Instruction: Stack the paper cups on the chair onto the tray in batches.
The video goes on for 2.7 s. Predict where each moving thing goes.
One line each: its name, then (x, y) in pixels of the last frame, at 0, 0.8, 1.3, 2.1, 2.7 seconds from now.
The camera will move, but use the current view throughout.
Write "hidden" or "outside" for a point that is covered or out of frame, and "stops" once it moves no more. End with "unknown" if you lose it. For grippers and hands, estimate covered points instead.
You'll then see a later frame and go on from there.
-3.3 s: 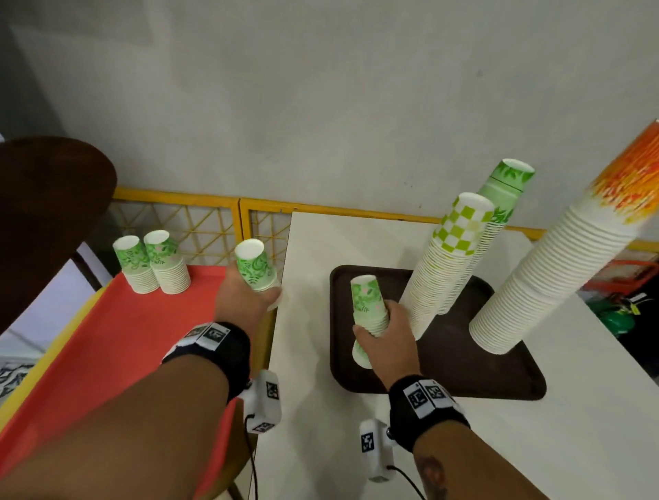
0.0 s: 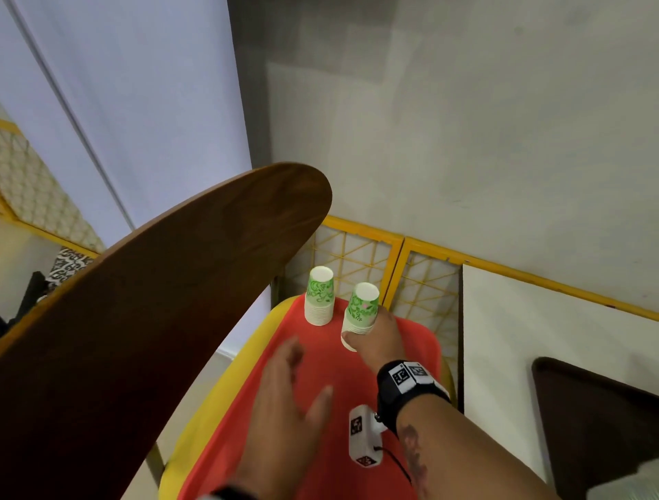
green leaf-print paper cup stack: (320, 296) (328, 299) (341, 286) outside hidden
green leaf-print paper cup stack: hidden (379, 341) (393, 325) outside outside

